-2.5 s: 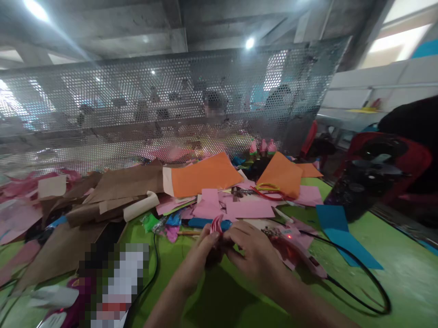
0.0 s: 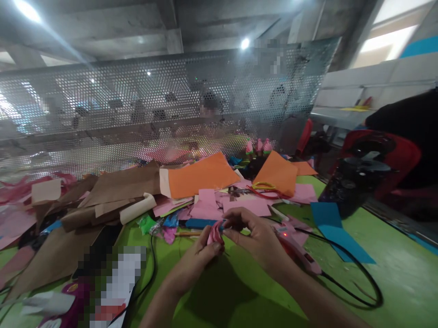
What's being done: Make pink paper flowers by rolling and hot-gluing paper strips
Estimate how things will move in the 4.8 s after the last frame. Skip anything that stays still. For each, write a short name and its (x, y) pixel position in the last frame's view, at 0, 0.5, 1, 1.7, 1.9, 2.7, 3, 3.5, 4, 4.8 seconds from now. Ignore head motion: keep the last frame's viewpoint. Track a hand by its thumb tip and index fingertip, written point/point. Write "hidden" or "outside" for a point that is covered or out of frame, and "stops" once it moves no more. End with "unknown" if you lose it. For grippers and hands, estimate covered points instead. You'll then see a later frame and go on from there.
pink paper flower: (216, 233) (210, 228) (212, 225) (214, 222) (214, 222) (218, 226) (218, 224) (212, 220) stops
left hand: (221, 241)/(222, 226) (214, 233)/(215, 232) (214, 230)/(213, 237) (219, 228)/(219, 229) (215, 228)/(210, 221) (220, 229)/(221, 226) (218, 229)/(221, 233) (207, 227)/(204, 219) (208, 228)/(206, 219) (211, 231)/(209, 223)
right hand: (226, 229)/(224, 219) (219, 247)/(218, 252) (223, 243)/(219, 250) (223, 242)/(224, 249) (222, 240)/(223, 245) (223, 235)/(225, 239) (223, 235)/(224, 238) (226, 230)/(225, 228) (223, 236)/(219, 239) (221, 243)/(217, 243)

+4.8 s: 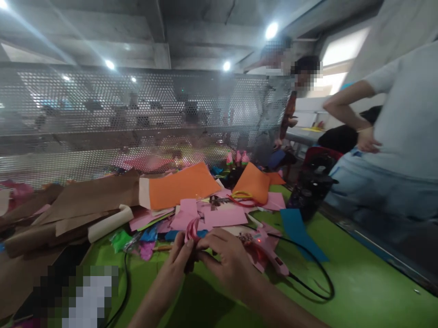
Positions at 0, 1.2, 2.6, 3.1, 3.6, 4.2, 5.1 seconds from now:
right hand: (200, 252)/(196, 253) (205, 243)/(203, 245) (205, 256)/(196, 254) (207, 256)/(197, 255) (207, 256)/(197, 256) (207, 253)/(200, 256) (205, 250)/(199, 254)

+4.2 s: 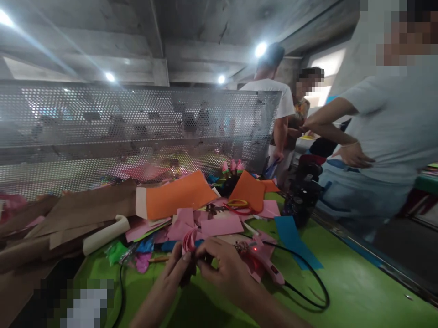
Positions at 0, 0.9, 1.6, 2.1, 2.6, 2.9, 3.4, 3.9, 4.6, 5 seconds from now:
left hand: (189, 250)/(189, 238) (191, 253)/(194, 244) (187, 249)/(193, 245) (187, 248)/(194, 247) (184, 245)/(195, 248) (184, 246)/(195, 247) (186, 248)/(190, 243) (189, 251)/(194, 248) (189, 254)/(195, 240) (191, 252)/(195, 249)
right hand: (202, 263)/(195, 265) (201, 260)/(195, 263) (200, 260)/(194, 266) (199, 262)/(194, 267) (200, 263)/(193, 268) (200, 262)/(193, 267) (200, 260)/(194, 264) (197, 258)/(196, 263) (200, 250)/(197, 254) (200, 251)/(195, 252)

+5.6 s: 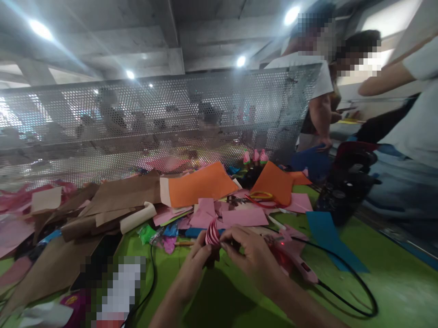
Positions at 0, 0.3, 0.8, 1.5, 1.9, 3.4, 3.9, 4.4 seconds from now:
left hand: (214, 242)/(218, 239) (212, 242)/(217, 235) (210, 242)/(216, 235) (207, 249)/(214, 234) (211, 250)/(211, 238) (206, 245)/(216, 240) stops

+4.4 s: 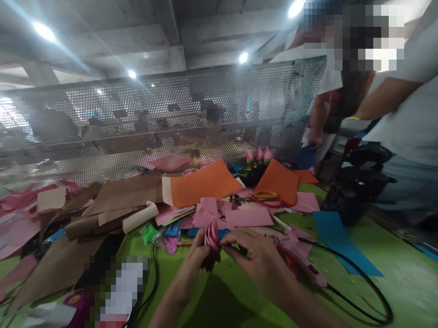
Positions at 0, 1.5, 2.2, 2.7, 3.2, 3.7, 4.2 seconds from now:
left hand: (212, 245)/(215, 232) (207, 241)/(214, 230) (209, 242)/(213, 242) (208, 246)/(214, 246) (210, 246)/(218, 236) (209, 247)/(217, 241) (208, 244)/(218, 235)

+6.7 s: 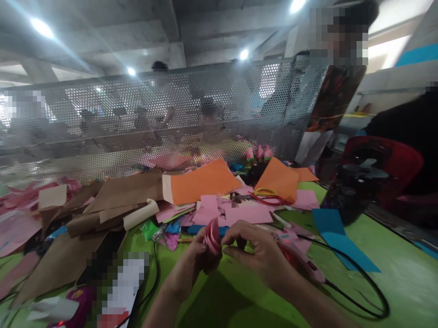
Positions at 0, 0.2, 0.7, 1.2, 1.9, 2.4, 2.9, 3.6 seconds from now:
left hand: (209, 245)/(219, 237) (210, 246)/(220, 236) (213, 250)/(217, 246) (214, 253)/(216, 249) (221, 253)/(219, 249) (223, 256)/(223, 250) (221, 255)/(226, 243) (217, 255)/(221, 242)
right hand: (225, 248)/(224, 246) (224, 250)/(223, 249) (221, 257)/(220, 260) (224, 254)/(222, 260) (224, 255)/(224, 258) (224, 253)/(221, 254) (223, 252)/(225, 254) (226, 254)/(218, 258)

